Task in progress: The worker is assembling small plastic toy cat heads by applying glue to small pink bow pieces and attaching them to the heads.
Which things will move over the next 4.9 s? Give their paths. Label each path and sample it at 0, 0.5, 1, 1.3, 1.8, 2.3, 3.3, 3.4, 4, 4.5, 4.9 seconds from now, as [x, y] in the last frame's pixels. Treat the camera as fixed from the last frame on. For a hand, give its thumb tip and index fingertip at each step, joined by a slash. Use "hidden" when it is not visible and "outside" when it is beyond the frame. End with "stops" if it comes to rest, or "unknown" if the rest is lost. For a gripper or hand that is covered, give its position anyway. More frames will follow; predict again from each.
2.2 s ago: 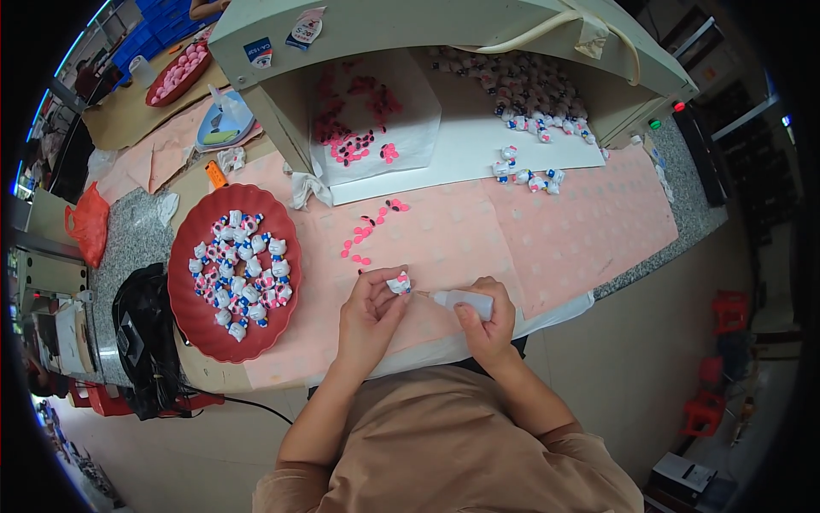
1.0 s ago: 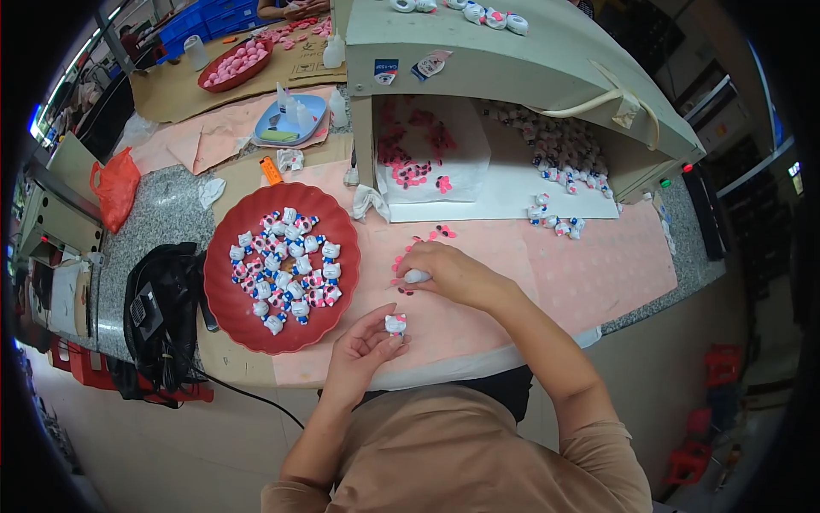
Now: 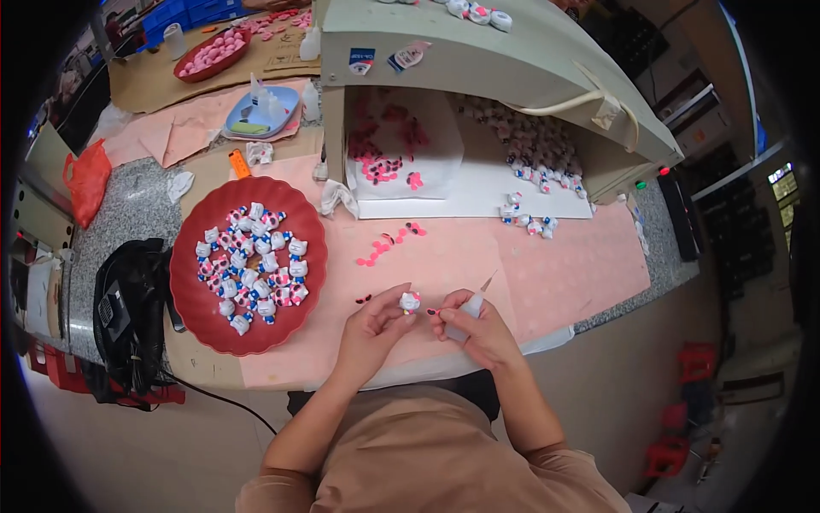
small translucent glue bottle: [468, 312] [464, 313] [462, 315] [453, 318] [455, 317] [522, 301] [474, 310] [471, 315] [459, 325] stops
white toy cat figure: [410, 301] [417, 311] [417, 314] [418, 315] [416, 317] hidden hidden hidden hidden hidden hidden
left hand: [410, 321]/[407, 286] [415, 328]/[414, 293] [416, 328]/[419, 299] [408, 325]/[415, 304] [405, 324]/[412, 306] [309, 280]/[290, 245] [405, 312]/[402, 280] [405, 317]/[401, 283] stops
right hand: [447, 311]/[445, 308] [437, 316]/[436, 314] [431, 319]/[437, 316] [424, 323]/[428, 310] [417, 327]/[422, 314] [505, 291]/[506, 281] [480, 309]/[482, 301] [471, 315]/[476, 305] [453, 329]/[463, 315] stops

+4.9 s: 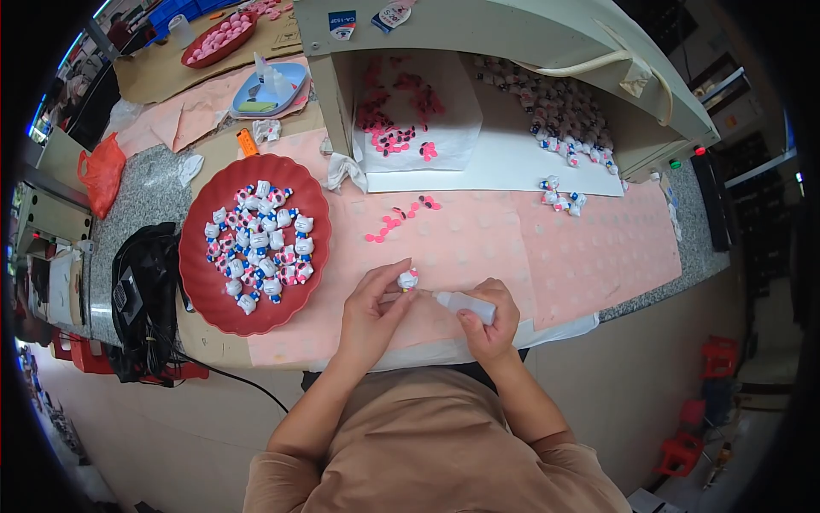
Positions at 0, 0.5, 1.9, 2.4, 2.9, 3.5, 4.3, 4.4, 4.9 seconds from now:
small translucent glue bottle: [466, 305] [479, 296] [467, 284] [449, 314] [452, 337] [469, 317] [546, 288] [478, 296] [465, 307]
white toy cat figure: [407, 280] [405, 278] [400, 296] [405, 306] [413, 312] [406, 304] [397, 292] stops
crumpled white tissue: [343, 171] [343, 171] [408, 291] [420, 310] [415, 319] [426, 300] [521, 256] [519, 247] [519, 247]
left hand: [412, 296]/[409, 262] [410, 297]/[404, 257] [407, 314]/[395, 273] [412, 325]/[410, 294] [413, 327]/[413, 298] [406, 324]/[409, 290] [403, 314]/[399, 277] [403, 306]/[397, 270] [404, 305]/[399, 273]
right hand: [456, 309]/[471, 297] [464, 298]/[479, 288] [424, 292]/[432, 278] [443, 317]/[443, 304] [443, 322]/[428, 309] [446, 317]/[438, 296] [516, 278]/[531, 266] [464, 305]/[473, 282] [452, 312]/[469, 292]

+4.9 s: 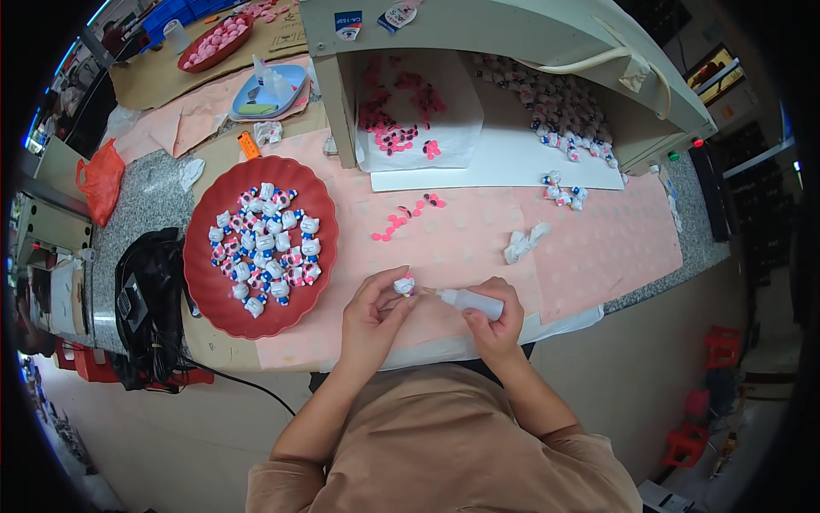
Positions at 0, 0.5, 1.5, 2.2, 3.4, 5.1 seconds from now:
small translucent glue bottle: [473, 303] [468, 305] [470, 306] [471, 304] [432, 215] [454, 293]
white toy cat figure: [404, 286] [405, 286] [406, 285] [404, 286] [401, 285] [412, 300]
right hand: [461, 309]/[477, 289] [450, 311]/[469, 292] [452, 312]/[471, 295] [453, 309]/[472, 295] [424, 218]/[429, 211] [423, 310]/[425, 292]

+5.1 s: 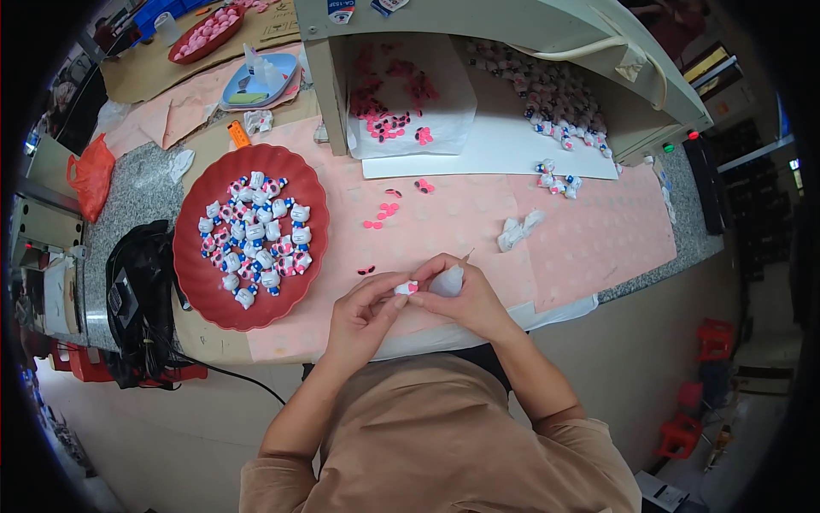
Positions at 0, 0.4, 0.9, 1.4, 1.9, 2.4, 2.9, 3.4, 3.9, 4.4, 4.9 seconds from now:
small translucent glue bottle: [447, 281] [449, 282] [450, 281] [536, 274] [570, 319] [513, 301] [487, 319] [504, 338] [501, 340] [479, 315] [248, 366]
crumpled white tissue: [518, 231] [518, 231] [518, 231] [518, 231] [519, 219] [484, 266] [461, 281] [472, 302] [387, 244] [508, 246] [508, 246]
left hand: [401, 301]/[404, 275] [399, 302]/[405, 275] [394, 298]/[401, 272] [290, 266]/[262, 229] [511, 233]/[517, 221] [475, 272]/[483, 256] [458, 282]/[463, 268] [464, 309]/[471, 282] [367, 238]/[386, 225] [472, 318]/[488, 296] [238, 366]/[244, 346]
right hand: [416, 298]/[418, 280] [420, 298]/[418, 279] [420, 294]/[414, 278] [513, 268]/[513, 263] [555, 312]/[563, 302] [496, 310]/[503, 293] [470, 333]/[463, 321] [494, 357]/[473, 356] [497, 359]/[478, 360] [464, 333]/[451, 313] [295, 180]/[296, 150]

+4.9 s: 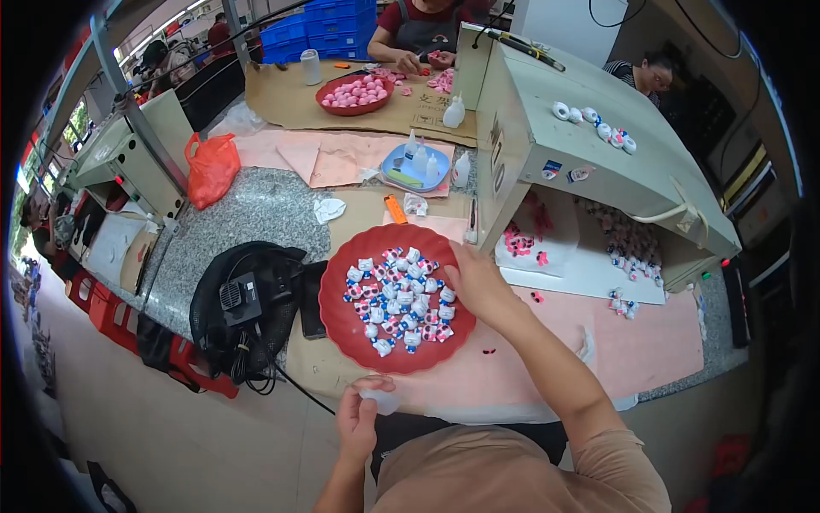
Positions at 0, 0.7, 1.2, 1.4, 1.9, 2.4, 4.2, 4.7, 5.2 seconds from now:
small translucent glue bottle: [379, 400] [378, 397] [410, 401] [421, 403] [604, 434] [614, 424] stops
small metal clipper tool: [471, 228] [455, 219] [438, 210] [429, 205] [644, 427] [640, 408] [643, 404] [662, 407] [644, 407]
left hand: [371, 398]/[378, 384] [371, 391]/[380, 379] [406, 396]/[417, 386] [415, 393]/[428, 387] [620, 418]/[619, 428] [627, 406]/[625, 414] stops
right hand: [451, 268]/[455, 244] [454, 214]/[463, 202] [452, 208]/[463, 186] [445, 255]/[446, 215] [644, 440]/[650, 426] [640, 418]/[642, 410] [646, 414]/[648, 411] [661, 412]/[661, 411] [647, 415]/[649, 411]

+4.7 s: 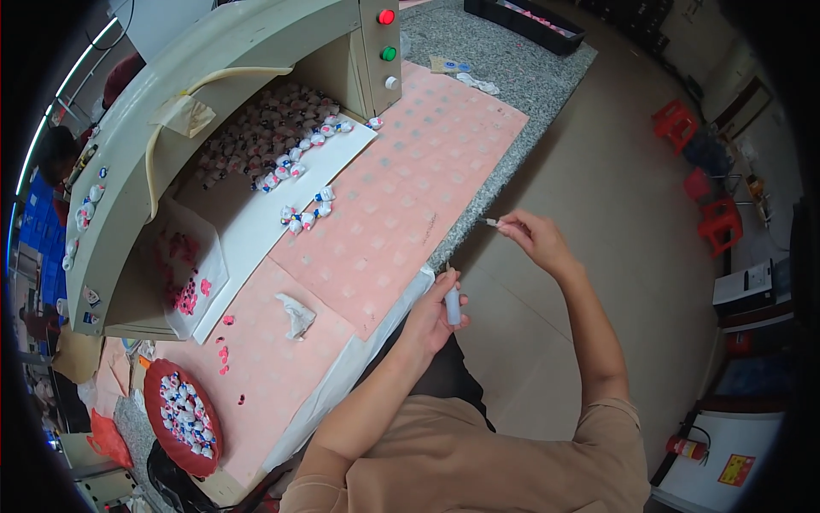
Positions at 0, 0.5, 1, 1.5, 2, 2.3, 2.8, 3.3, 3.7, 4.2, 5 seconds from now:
small translucent glue bottle: [452, 303] [457, 302] [453, 301] [452, 307] [340, 452] [281, 483] [253, 420] [346, 220] [316, 314] [352, 254] [274, 374]
white toy cat figure: hidden hidden hidden hidden [286, 217] [286, 217] [286, 217] [286, 217] hidden hidden [245, 384]
crumpled white tissue: [296, 315] [296, 315] [296, 315] [296, 315] [296, 315] [296, 315] [296, 315] [296, 315] [297, 299] [340, 245] [297, 288]
small metal clipper tool: [495, 223] [463, 254] [462, 255] [481, 219] [227, 343] [181, 351] [197, 370] stops
left hand: [448, 270]/[456, 273] [446, 270]/[457, 273] [446, 270]/[454, 272] [450, 276]/[461, 278] [338, 444]/[345, 438] [273, 478]/[280, 471] [249, 426]/[230, 407] [262, 322]/[236, 296] [314, 222]/[314, 210] [295, 247]/[289, 223] [258, 390]/[239, 371]
right hand: [497, 232]/[499, 227] [475, 259]/[476, 250] [479, 253]/[477, 245] [490, 227]/[488, 218] [243, 351]/[234, 338] [187, 360]/[181, 345] [268, 432]/[249, 413] [332, 244]/[328, 234] [321, 329]/[315, 311] [338, 269]/[336, 253] [273, 386]/[265, 364]

